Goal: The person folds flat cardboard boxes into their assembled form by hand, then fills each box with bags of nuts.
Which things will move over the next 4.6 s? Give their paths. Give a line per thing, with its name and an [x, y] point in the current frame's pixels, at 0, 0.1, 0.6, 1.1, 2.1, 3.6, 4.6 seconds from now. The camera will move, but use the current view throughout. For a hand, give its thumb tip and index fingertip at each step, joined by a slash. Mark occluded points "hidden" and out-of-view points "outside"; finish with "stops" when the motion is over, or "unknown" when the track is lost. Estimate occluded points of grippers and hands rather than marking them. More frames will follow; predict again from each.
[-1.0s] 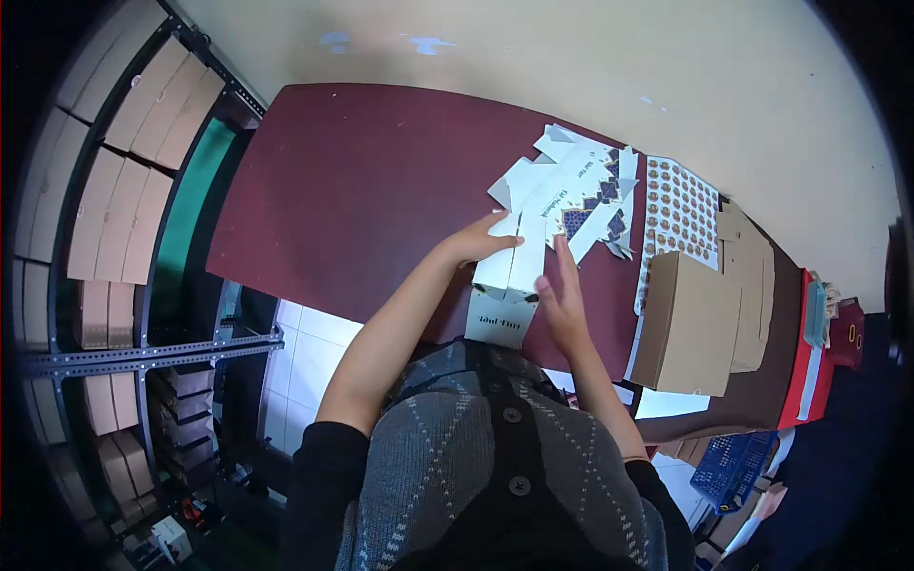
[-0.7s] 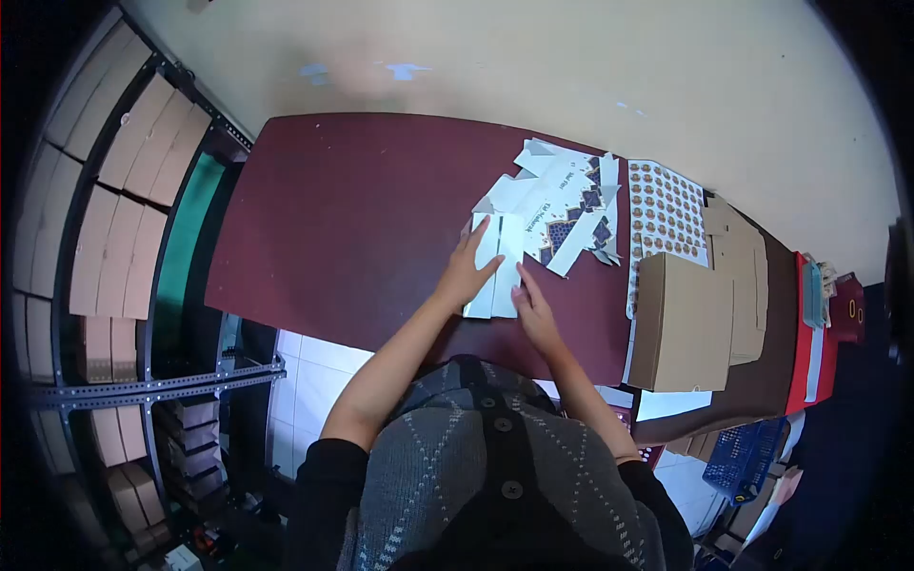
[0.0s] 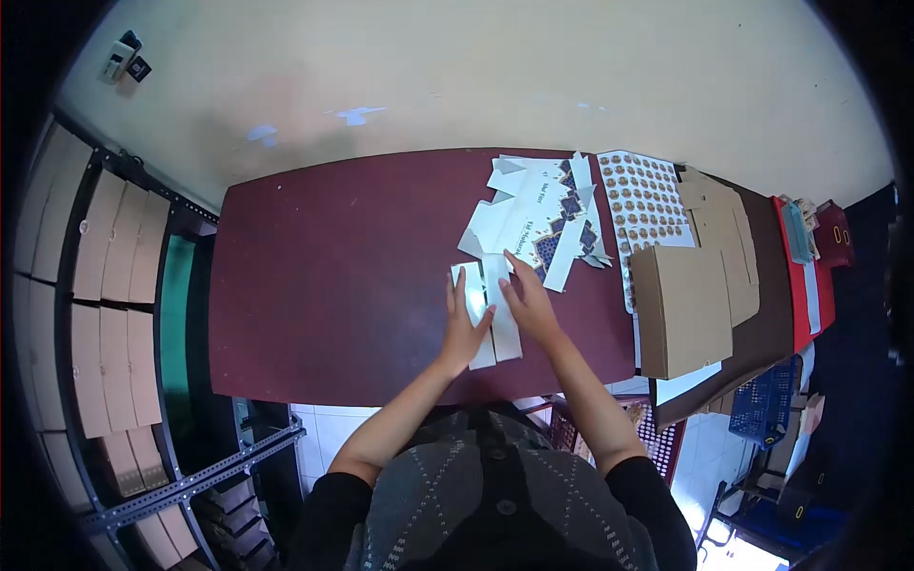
white printed gift box: [488, 310] [487, 323] [489, 323] [488, 329] [486, 317] stops
left hand: [493, 311]/[461, 273] [496, 325]/[463, 285] [508, 370]/[483, 344] [510, 374]/[487, 350] [491, 314]/[464, 280] [477, 278]/[469, 278] [477, 278]/[479, 269]
right hand: [503, 286]/[506, 259] [496, 280]/[493, 259] [504, 328]/[506, 310] [507, 335]/[503, 322] [487, 262]/[496, 261] [478, 268]/[489, 275] [486, 262]/[487, 268]

